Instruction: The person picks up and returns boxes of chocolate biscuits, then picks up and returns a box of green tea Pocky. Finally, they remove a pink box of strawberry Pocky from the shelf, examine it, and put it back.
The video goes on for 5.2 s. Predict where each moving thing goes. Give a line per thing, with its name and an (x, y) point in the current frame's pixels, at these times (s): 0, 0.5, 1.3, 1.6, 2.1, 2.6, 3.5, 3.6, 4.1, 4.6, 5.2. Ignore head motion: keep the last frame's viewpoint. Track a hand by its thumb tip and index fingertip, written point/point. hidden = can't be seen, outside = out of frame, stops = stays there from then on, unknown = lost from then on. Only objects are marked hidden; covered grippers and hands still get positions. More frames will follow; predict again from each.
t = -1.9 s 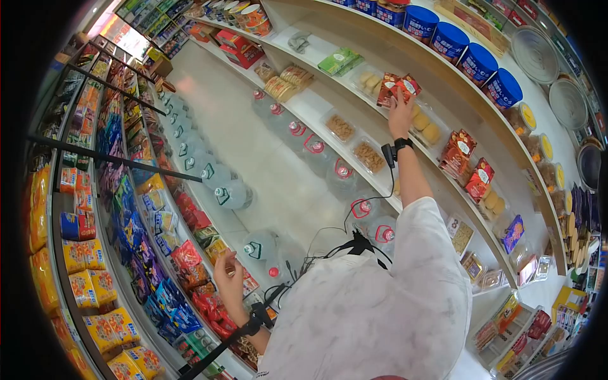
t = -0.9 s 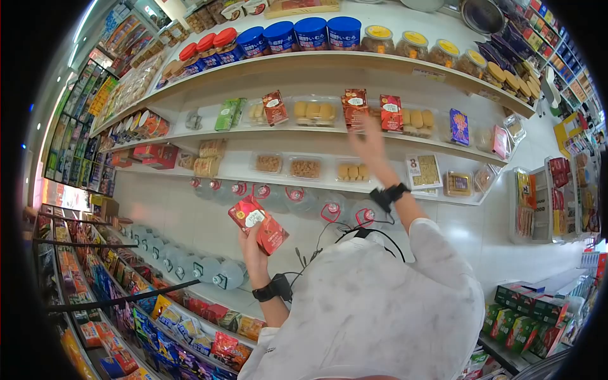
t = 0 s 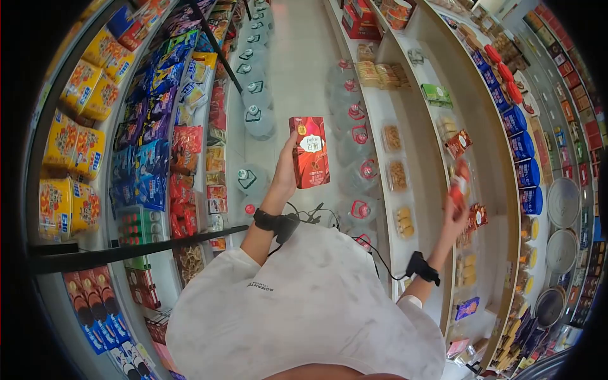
red Pejoy biscuit box: (310, 152) (237, 165) (217, 199) (210, 239) (187, 300) (162, 290) (163, 305) stops
red Pejoy biscuit box: (459, 190) (242, 174) (205, 193) (193, 237) (176, 302) (151, 288) (152, 307) stops
left hand: (293, 130)/(313, 132) (234, 169)/(232, 154) (216, 196)/(200, 194) (205, 237)/(192, 242) (190, 306)/(175, 310) (175, 323)/(167, 330) (174, 301)/(175, 307) (175, 300)/(175, 305) (179, 306)/(174, 311) (180, 305)/(176, 305) (184, 301)/(180, 301)
right hand: (448, 199)/(458, 195) (244, 205)/(244, 163) (241, 209)/(221, 186) (236, 241)/(211, 226) (207, 303)/(187, 297) (173, 292)/(162, 287) (168, 304)/(158, 300) (168, 306)/(157, 301) (168, 306)/(157, 301) (165, 310)/(152, 304) (167, 310)/(155, 305)

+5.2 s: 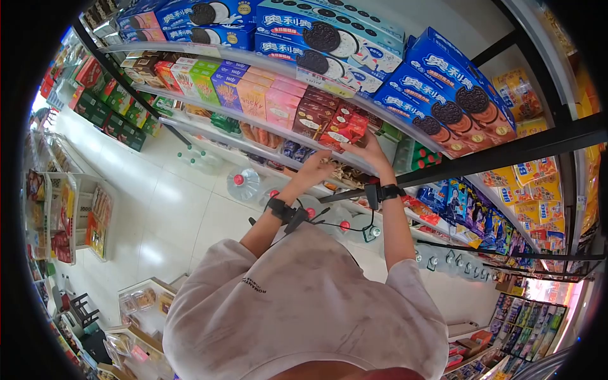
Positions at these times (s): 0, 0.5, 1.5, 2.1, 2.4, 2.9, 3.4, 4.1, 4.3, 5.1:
left hand: (333, 166)/(330, 153) (302, 137)/(305, 132) (265, 148)/(270, 148) (263, 147)/(268, 147) (259, 146)/(264, 147) (251, 150)/(256, 149) (239, 158)/(243, 159) (241, 168)/(247, 169) (257, 171)/(263, 172) (362, 236)/(362, 235)
right hand: (341, 146)/(348, 123) (345, 141)/(355, 115) (306, 120)/(318, 88) (305, 122)/(316, 88) (307, 120)/(317, 83) (306, 121)/(317, 79) (306, 121)/(319, 81) (315, 125)/(333, 95) (317, 132)/(337, 103) (397, 292)/(404, 283)

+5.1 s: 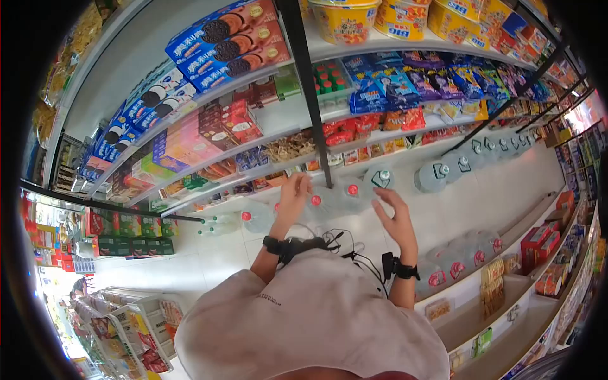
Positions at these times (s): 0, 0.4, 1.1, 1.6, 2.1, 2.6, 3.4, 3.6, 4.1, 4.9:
stack of brown chocolate biscuit boxes: hidden outside outside outside (446, 343) (428, 257) (396, 229) (389, 220) (361, 206) (310, 148)
brown chocolate biscuit box: hidden (443, 371) (443, 371) (443, 371) (443, 371) (443, 371) (442, 376) (459, 370) (390, 217) (319, 169)
left hand: (307, 179)/(310, 178) (314, 170)/(315, 172) (400, 206)/(401, 207) (432, 250)/(432, 250) (439, 310)/(438, 309) (432, 255)/(433, 247) (398, 231)/(399, 219) (394, 223)/(391, 210) (363, 190)/(368, 189) (306, 171)/(299, 138)
right hand: (374, 204)/(377, 191) (392, 210)/(396, 202) (430, 356)/(436, 361) outside (428, 345)/(449, 345) (458, 333)/(471, 340) (440, 374)/(448, 376) (458, 369)/(465, 369) (383, 242)/(387, 225) (311, 157)/(327, 145)

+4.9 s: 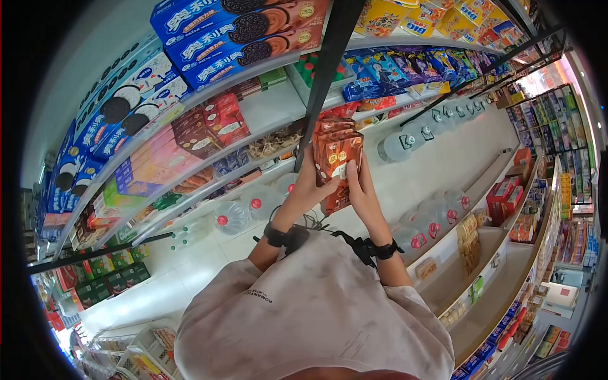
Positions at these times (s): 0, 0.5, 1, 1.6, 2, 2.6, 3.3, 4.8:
stack of brown chocolate biscuit boxes: (336, 150) (318, 136) (344, 114) (333, 115) (327, 119) (297, 127) (275, 137) (282, 128)
brown chocolate biscuit box: (341, 169) (325, 154) (344, 132) (336, 134) (329, 141) (310, 146) (290, 152) (294, 152)
left hand: (338, 177)/(318, 138) (331, 153)/(294, 129) (353, 136)/(308, 118) (330, 135)/(303, 130) (335, 148)/(301, 130) (309, 149)/(272, 129) (285, 143)/(264, 132) (288, 141)/(238, 119)
right hand: (349, 162)/(353, 145) (338, 147)/(336, 124) (371, 122)/(349, 109) (363, 149)/(344, 109) (351, 154)/(328, 106) (311, 175)/(302, 126) (297, 166)/(299, 112) (299, 168)/(301, 116)

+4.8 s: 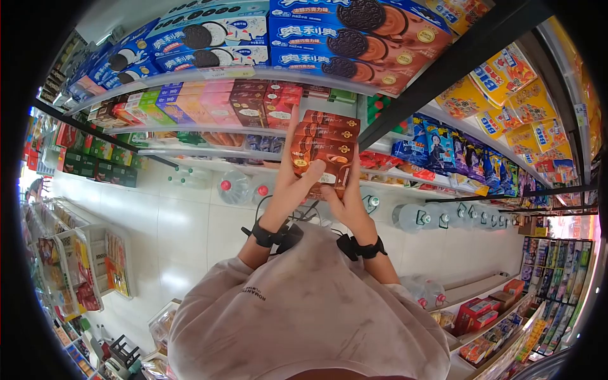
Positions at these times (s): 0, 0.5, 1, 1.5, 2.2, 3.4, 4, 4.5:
stack of brown chocolate biscuit boxes: (325, 146) (341, 157) (329, 114) (322, 108) stops
brown chocolate biscuit box: (322, 172) (334, 175) (321, 127) (317, 122) (315, 121) (313, 120) stops
left hand: (323, 161)/(293, 114) (338, 180)/(327, 127) (276, 128)/(276, 115) (269, 139)/(272, 130) (263, 144)/(267, 135) (246, 154)/(249, 146) (249, 153)/(252, 145) (251, 153)/(254, 145)
right hand: (318, 187)/(347, 145) (330, 185)/(347, 143) (324, 136)/(352, 112) (319, 128)/(342, 99) (317, 125)/(334, 92) (315, 119)/(320, 78) (312, 120)/(315, 81) (311, 121)/(314, 82)

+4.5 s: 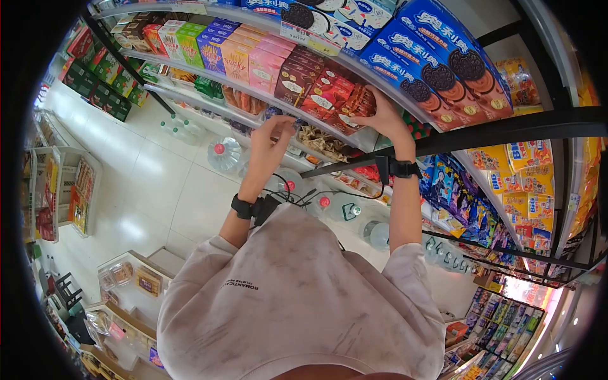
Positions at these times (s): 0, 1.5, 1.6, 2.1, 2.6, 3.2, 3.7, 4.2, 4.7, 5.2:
left hand: (288, 127)/(293, 121) (286, 131)/(292, 124) (287, 131)/(293, 124) (292, 131)/(295, 126) (283, 136)/(288, 129) (289, 152)/(293, 145) (312, 182)/(322, 178) (338, 231)/(349, 230) (380, 274)/(380, 273) (372, 313)/(371, 314)
right hand: (351, 120)/(366, 85) (349, 116)/(372, 82) (348, 116)/(372, 82) (350, 115)/(373, 82) (355, 110)/(387, 83) (350, 163)/(380, 150) (371, 223)/(387, 218) (386, 292)/(394, 288) (378, 344)/(379, 343) outside

